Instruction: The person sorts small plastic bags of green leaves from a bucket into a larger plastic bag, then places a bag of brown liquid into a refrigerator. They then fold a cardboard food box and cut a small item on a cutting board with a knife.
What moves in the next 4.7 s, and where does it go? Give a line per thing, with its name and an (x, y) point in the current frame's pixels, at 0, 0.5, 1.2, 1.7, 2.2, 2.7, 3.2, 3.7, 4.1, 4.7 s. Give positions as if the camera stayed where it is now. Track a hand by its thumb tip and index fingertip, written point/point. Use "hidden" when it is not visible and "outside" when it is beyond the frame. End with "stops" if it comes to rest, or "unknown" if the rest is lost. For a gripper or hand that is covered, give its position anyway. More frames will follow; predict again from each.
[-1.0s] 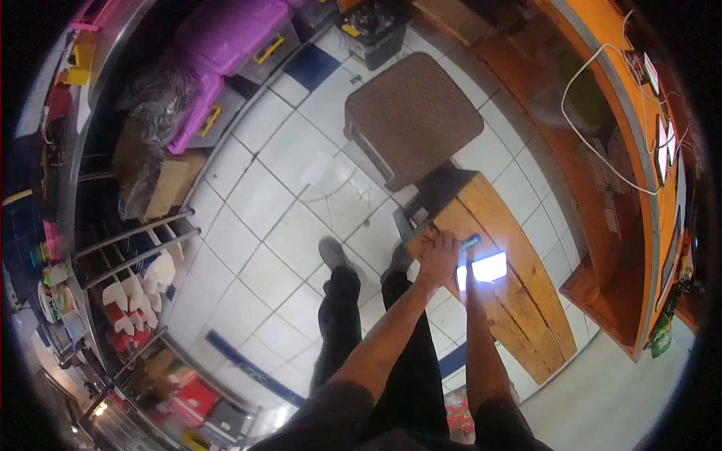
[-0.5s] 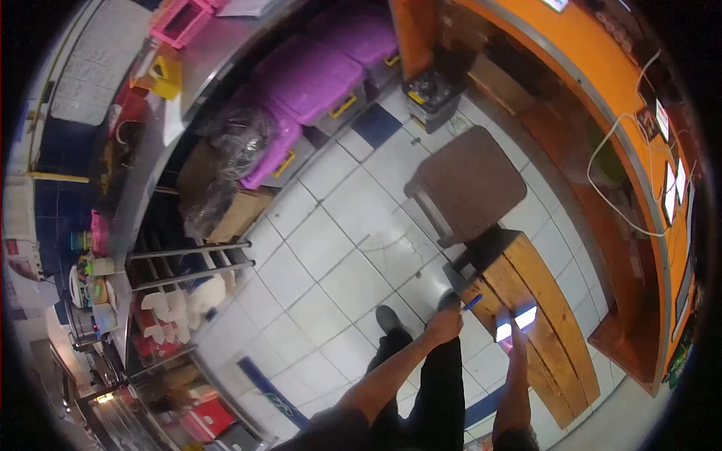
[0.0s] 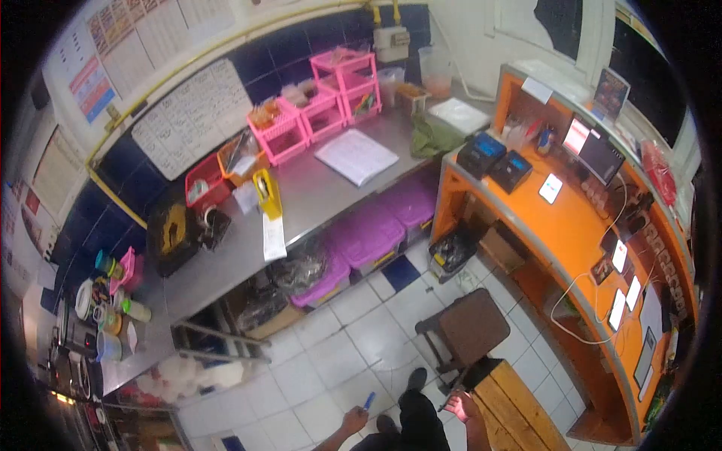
smartphone with lit screen: (456, 406) (481, 212) (546, 210) (513, 185) hidden hidden hidden hidden hidden hidden
small blue lighter: (369, 401) (368, 284) (522, 199) hidden hidden hidden hidden hidden hidden hidden
left hand: (368, 405)/(364, 408) (369, 297)/(370, 299) (517, 203)/(520, 196) (371, 258)/(369, 252) (225, 416)/(225, 419) outside outside unknown
right hand: (456, 387)/(453, 386) (479, 246)/(477, 246) (547, 230)/(561, 240) (415, 226)/(416, 224) (321, 341)/(323, 341) (189, 412)/(191, 410) outside outside unknown

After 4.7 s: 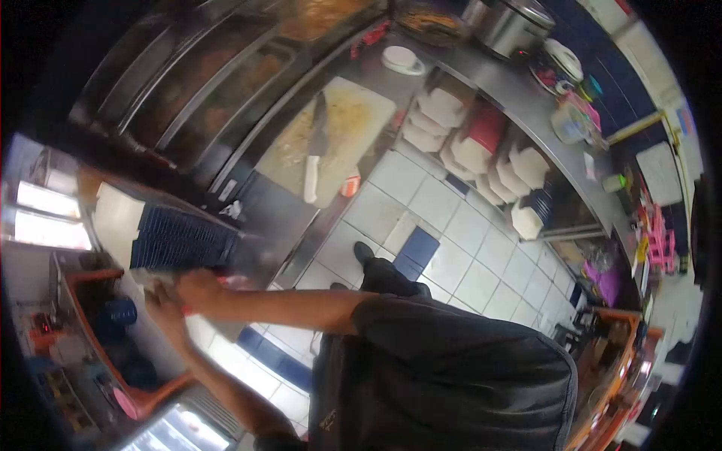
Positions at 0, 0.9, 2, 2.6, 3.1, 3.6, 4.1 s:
red and white cardboard food box: (169, 291) (233, 168) (509, 62) (484, 61) stops
red and white cardboard food box: hidden hidden (533, 91) (518, 77) stops
left hand: (156, 280)/(154, 280) (350, 279)/(331, 260) (507, 25)/(506, 26) (570, 43)/(568, 37) (548, 58)/(541, 50) (337, 120)/(318, 127) (330, 121)/(323, 127)
right hand: (188, 295)/(190, 287) (481, 256)/(465, 146) (548, 58)/(546, 54) (521, 63)/(505, 60) (491, 93)/(468, 90) (352, 102)/(342, 109) (323, 130)/(320, 137)

